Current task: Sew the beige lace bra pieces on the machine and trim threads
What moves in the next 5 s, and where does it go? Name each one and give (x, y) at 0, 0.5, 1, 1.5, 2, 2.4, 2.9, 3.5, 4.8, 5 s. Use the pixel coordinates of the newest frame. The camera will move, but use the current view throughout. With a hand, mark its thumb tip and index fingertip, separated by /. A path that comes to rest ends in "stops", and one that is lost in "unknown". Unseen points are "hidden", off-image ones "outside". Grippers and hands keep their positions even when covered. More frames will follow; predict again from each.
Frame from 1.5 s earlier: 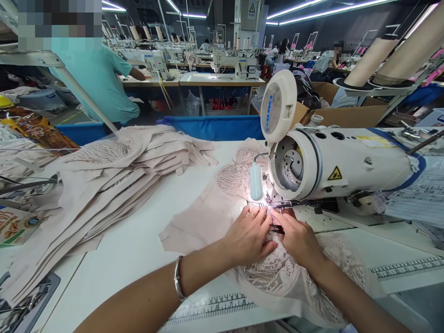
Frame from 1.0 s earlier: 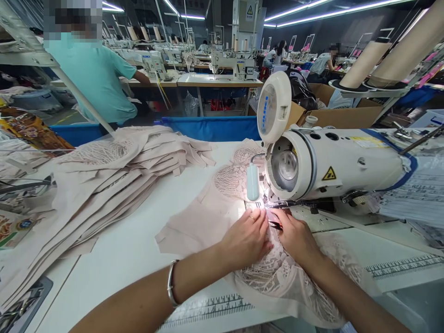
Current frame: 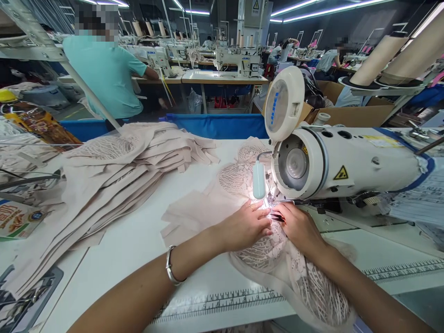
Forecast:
beige lace bra: (277, 252) (277, 252) (277, 250) (277, 247) (275, 240) (275, 236) (274, 232) (274, 227) (272, 222) (273, 222)
orange and black thread snips: (278, 218) (301, 262) (301, 250) (302, 251) (290, 232) (290, 229) (289, 227) (292, 225) (293, 224) (297, 227)
left hand: (272, 232)/(262, 233) (277, 248)/(274, 236) (274, 244)/(287, 234) (274, 245)/(275, 230) (280, 247)/(276, 238) (281, 251)/(272, 231) (280, 249)/(270, 224) (279, 243)/(272, 222) (278, 237)/(270, 217) (278, 237)/(272, 218)
right hand: (284, 217)/(273, 215) (301, 252)/(301, 260) (304, 244)/(302, 250) (302, 241)/(303, 250) (293, 231)/(275, 212) (296, 228)/(274, 212) (293, 225)/(273, 212) (295, 222)/(276, 211) (302, 222)/(275, 212) (302, 222)/(278, 213)

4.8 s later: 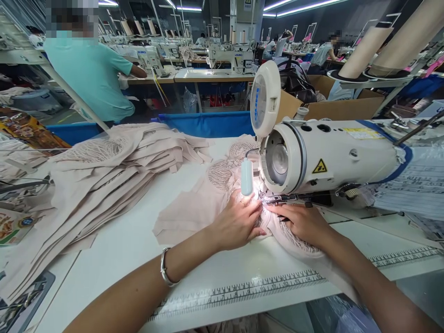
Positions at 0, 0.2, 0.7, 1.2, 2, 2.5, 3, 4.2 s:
beige lace bra: (232, 164) (232, 164) (232, 164) (230, 158) (168, 165) (170, 228) (173, 316) (175, 294)
orange and black thread snips: (284, 219) (288, 222) (293, 214) (313, 246) (205, 197) (230, 252) (356, 223) (377, 257)
left hand: (268, 233)/(261, 214) (268, 233)/(263, 214) (248, 197)/(249, 193) (219, 140)/(218, 145) (122, 133)/(139, 121) unknown
right hand: (293, 217)/(268, 208) (293, 217)/(270, 209) (291, 211)/(282, 202) (310, 237)/(294, 232) (215, 169)/(214, 183) (218, 234)/(219, 256) (343, 218)/(341, 216) (300, 187)/(309, 182)

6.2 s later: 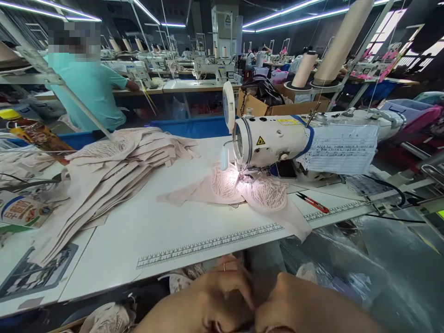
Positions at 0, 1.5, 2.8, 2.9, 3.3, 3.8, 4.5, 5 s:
beige lace bra: (232, 301) outside (250, 304) (249, 302) (246, 293) (248, 293) (262, 309) (266, 300)
left hand: outside (227, 272)/(214, 285) (233, 274)/(230, 275) (230, 274)/(226, 273) (224, 269)/(225, 272) (226, 270)/(225, 273) (269, 288)/(263, 299) (269, 282)/(264, 291)
right hand: outside (264, 319)/(265, 308) (285, 304)/(296, 311) (287, 293)/(294, 301) (281, 261)/(288, 270) (281, 257)/(280, 261) (266, 284)/(271, 285) (281, 281)/(284, 282)

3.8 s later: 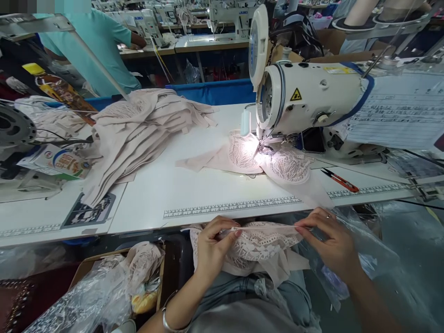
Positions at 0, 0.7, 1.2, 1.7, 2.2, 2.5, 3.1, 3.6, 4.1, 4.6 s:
beige lace bra: (262, 250) (276, 264) (280, 258) (282, 256) (283, 254) (282, 253) (283, 250) (286, 256) stops
orange and black thread snips: (341, 180) (341, 180) (341, 180) (341, 180) (341, 180) (341, 180) (341, 180) (341, 180) (340, 178) (315, 220)
left hand: (242, 229)/(241, 231) (284, 249)/(277, 257) (286, 244)/(278, 250) (287, 242)/(278, 252) (289, 244)/(281, 252) (284, 237)/(272, 245) (281, 236)/(272, 246) (310, 239)/(290, 242) (303, 228)/(296, 237) (304, 231)/(298, 237)
right hand: (299, 225)/(297, 229) (281, 245)/(286, 247) (297, 245)/(299, 247) (304, 241)/(301, 245) (305, 241)/(302, 246) (302, 226)/(303, 232) (302, 223)/(311, 224) (293, 229)/(299, 234) (337, 175)/(335, 178) (308, 217)/(304, 226)

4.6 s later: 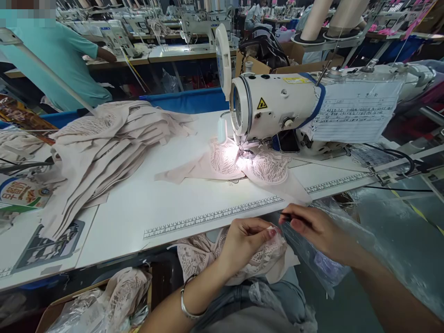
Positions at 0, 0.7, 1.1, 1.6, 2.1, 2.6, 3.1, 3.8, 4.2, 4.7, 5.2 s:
beige lace bra: (267, 257) (265, 257) (260, 255) (237, 262) (221, 267) (219, 236) stops
orange and black thread snips: (293, 218) (292, 219) (292, 239) (282, 241) (273, 242) (276, 218) (270, 184) (264, 157) (258, 165) (256, 167) (255, 168)
left hand: (283, 231)/(280, 237) (279, 230)/(278, 237) (273, 224)/(271, 228) (301, 311)/(315, 240) (195, 266)/(188, 281) (235, 204)/(236, 202) (238, 176)/(237, 178) (234, 174)/(237, 179) (232, 173)/(240, 171) (230, 170)/(238, 168) (228, 165)/(236, 167)
right hand: (287, 217)/(285, 225) (284, 220)/(291, 232) (276, 246)/(278, 236) unknown

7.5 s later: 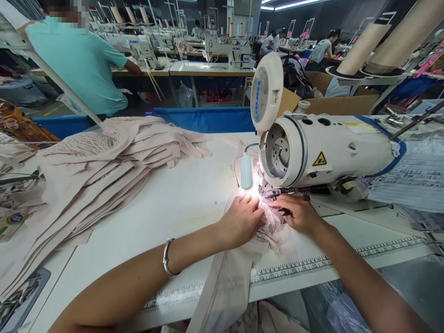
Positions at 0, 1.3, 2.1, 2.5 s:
beige lace bra: (260, 217) (248, 214) (244, 210) (244, 205)
orange and black thread snips: (285, 213) (281, 222) stops
left hand: (263, 221)/(260, 221) (255, 209)/(257, 214) (256, 211)/(254, 210) (258, 214)/(254, 208)

